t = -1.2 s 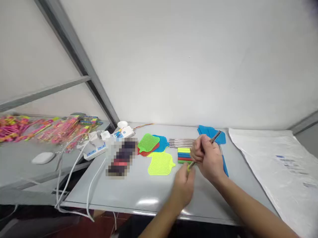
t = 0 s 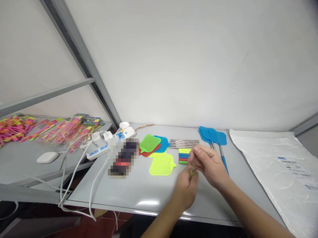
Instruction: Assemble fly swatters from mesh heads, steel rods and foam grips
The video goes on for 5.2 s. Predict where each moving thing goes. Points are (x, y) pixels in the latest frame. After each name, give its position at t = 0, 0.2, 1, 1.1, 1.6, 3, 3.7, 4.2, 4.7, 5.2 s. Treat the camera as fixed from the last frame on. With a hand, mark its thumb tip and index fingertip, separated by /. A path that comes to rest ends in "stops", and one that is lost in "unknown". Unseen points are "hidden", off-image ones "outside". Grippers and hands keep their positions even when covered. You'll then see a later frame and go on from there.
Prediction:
yellow mesh swatter head: (162, 165) (162, 165) (162, 165) (162, 165) (159, 171) (198, 137) (193, 140) (195, 132) (214, 116) (216, 116)
telescopic steel rod: hidden hidden hidden (157, 171) (128, 170) (187, 161) (185, 161) (190, 159) (199, 154) (202, 152)
yellow foam grip: (192, 173) (190, 173) (167, 178) (155, 182) hidden hidden hidden hidden (180, 210) (180, 212)
left hand: (197, 171)/(202, 170) (197, 170)/(202, 166) (173, 176)/(178, 180) (159, 178)/(164, 185) (133, 172)/(140, 170) (190, 162)/(195, 163) (188, 162)/(190, 170) (193, 160)/(196, 172) (197, 166)/(194, 180) (196, 168)/(199, 180)
right hand: (195, 148)/(191, 161) (190, 147)/(192, 163) (169, 164)/(161, 163) (165, 161)/(159, 149) (158, 185)/(160, 166) (198, 136)/(195, 139) (190, 143)/(188, 143) (195, 136)/(192, 139) (208, 130)/(202, 138) (205, 143)/(200, 152)

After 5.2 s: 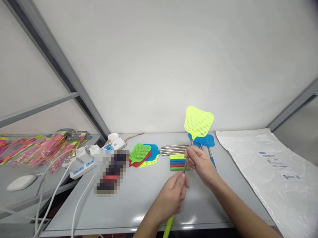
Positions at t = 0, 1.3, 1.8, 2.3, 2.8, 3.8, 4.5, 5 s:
yellow mesh swatter head: (198, 122) (231, 108) (242, 104) (250, 103) (267, 102) (286, 113) hidden hidden
telescopic steel rod: (188, 157) (204, 148) (208, 147) (210, 145) (218, 146) (224, 151) (228, 156) (227, 159)
yellow foam grip: (169, 223) (159, 222) hidden hidden hidden hidden (168, 182) (141, 196)
left hand: (183, 174)/(187, 186) (186, 174)/(184, 188) (186, 177)/(184, 190) (182, 178)/(180, 191) (181, 180)/(180, 193) (164, 184)/(161, 192) (163, 185)/(163, 195) (175, 184)/(174, 189)
right hand: (189, 148)/(186, 157) (204, 144)/(200, 152) (203, 148)/(198, 156) (198, 154)/(195, 161) (198, 160)/(194, 167) (193, 163)/(191, 165) (191, 168)/(187, 172) (177, 179)/(175, 181)

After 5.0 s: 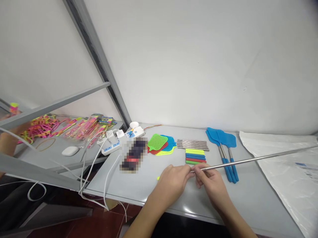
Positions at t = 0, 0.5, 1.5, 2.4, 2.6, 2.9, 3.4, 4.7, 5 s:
yellow mesh swatter head: hidden hidden hidden hidden hidden hidden hidden (284, 144) (262, 152)
telescopic steel rod: (256, 159) (259, 162) (246, 128) (260, 126) (259, 130) (253, 119) (247, 135) (216, 162) (205, 167)
yellow foam grip: (160, 178) (158, 174) (183, 174) (176, 176) (174, 175) (179, 175) (171, 177) (174, 173) (167, 177)
left hand: (193, 173)/(190, 178) (190, 172)/(188, 175) (171, 161)/(176, 164) (165, 154)/(175, 161) (163, 154)/(172, 164) (179, 162)/(183, 173) (171, 166)/(172, 180) (174, 169)/(172, 179) (167, 172)/(164, 182)
right hand: (195, 169)/(192, 171) (194, 169)/(194, 166) (200, 149)/(195, 164) (203, 148)/(195, 165) (203, 149)/(195, 166) (201, 146)/(195, 162) (207, 144)/(205, 162) (218, 154)/(205, 152) (248, 149)/(232, 144)

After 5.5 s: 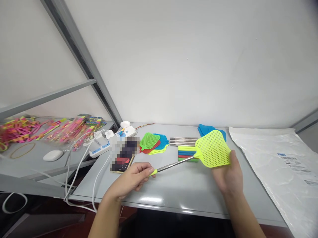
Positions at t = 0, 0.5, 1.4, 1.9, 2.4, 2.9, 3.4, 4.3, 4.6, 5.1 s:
yellow mesh swatter head: (213, 149) (206, 155) (237, 121) (214, 129) (215, 133) stops
telescopic steel rod: (175, 164) (177, 165) (232, 139) (218, 142) (219, 146) stops
yellow foam grip: (154, 173) (166, 168) (228, 157) (224, 164) (223, 161) (223, 155) (223, 153) (225, 160) stops
green mesh swatter head: (150, 141) (150, 141) (150, 141) (150, 141) (150, 141) (150, 141) (150, 141) (151, 139) (153, 138) (177, 166)
left hand: (155, 168)/(152, 177) (167, 164)/(165, 174) (219, 162)/(223, 163) (221, 171)/(223, 166) (221, 172)/(222, 163) (221, 171)/(222, 160) (224, 175)/(219, 158) (156, 147)/(153, 141) (154, 145)/(157, 143) (175, 180)/(183, 177)
right hand: (228, 150)/(214, 142) (206, 155)/(204, 162) (232, 141)/(227, 149) (218, 143)/(220, 151) (220, 151)/(224, 157) (220, 154)/(224, 153) (222, 153)/(224, 152) (189, 154)/(190, 155) (190, 144)/(191, 146) (184, 137)/(183, 139)

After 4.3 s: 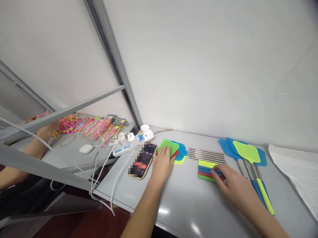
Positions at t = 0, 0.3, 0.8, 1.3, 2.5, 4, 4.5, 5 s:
green mesh swatter head: (169, 145) (172, 146) (202, 187) (197, 188) (222, 200) stops
green foam grip: (206, 178) (206, 178) (206, 178) (206, 178) (214, 183) (229, 187) (229, 191) (228, 195)
telescopic steel rod: (206, 159) (206, 159) (206, 159) (204, 159) (254, 177) outside (314, 218) (280, 202)
red foam grip: (206, 175) (206, 175) (206, 175) (206, 175) (206, 175) (206, 175) (208, 179) (210, 185)
left hand: (174, 156)/(171, 148) (173, 153)/(175, 152) (197, 203)/(206, 201) (190, 200)/(195, 202) (208, 183)/(206, 181) (239, 193)/(240, 189) (226, 206)/(242, 194) (201, 187)/(202, 187)
right hand: (213, 173)/(214, 173) (214, 160)/(215, 161) (206, 148)/(205, 150) (203, 148)/(203, 144) (229, 170)/(232, 178) (255, 160)/(256, 180) (238, 179)/(239, 194) (232, 181)/(231, 195)

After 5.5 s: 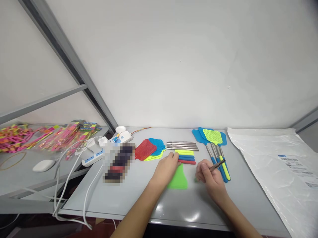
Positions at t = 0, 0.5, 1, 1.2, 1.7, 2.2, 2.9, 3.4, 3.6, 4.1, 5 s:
green foam grip: (197, 180) (196, 180) (196, 181) (195, 181) (188, 176) (178, 170) (176, 170) (175, 174) (172, 174) (161, 176) (174, 183)
telescopic steel rod: (215, 166) (213, 165) (213, 164) (210, 163) (204, 163) (162, 158) (157, 158) (162, 160) (161, 161) (136, 163) (165, 173)
red foam grip: (186, 162) (180, 163) (186, 162) stops
left hand: (179, 163)/(177, 161) (170, 167)/(167, 168) (178, 164)/(176, 166) (180, 165)/(178, 167) (202, 166)/(206, 157) (151, 147)/(160, 152) (144, 147)/(152, 150) (154, 148)/(162, 157) (154, 151)/(163, 160) (128, 153)/(136, 160) (153, 169)/(160, 168)
right hand: (202, 164)/(200, 174) (202, 162)/(200, 172) (200, 161)/(201, 172) (199, 162)/(200, 172) (193, 166)/(190, 171) (192, 176)/(188, 170) (189, 175)/(181, 173) (179, 179)/(177, 188) (177, 179)/(178, 189) (167, 183)/(174, 191) (174, 185)/(174, 190)

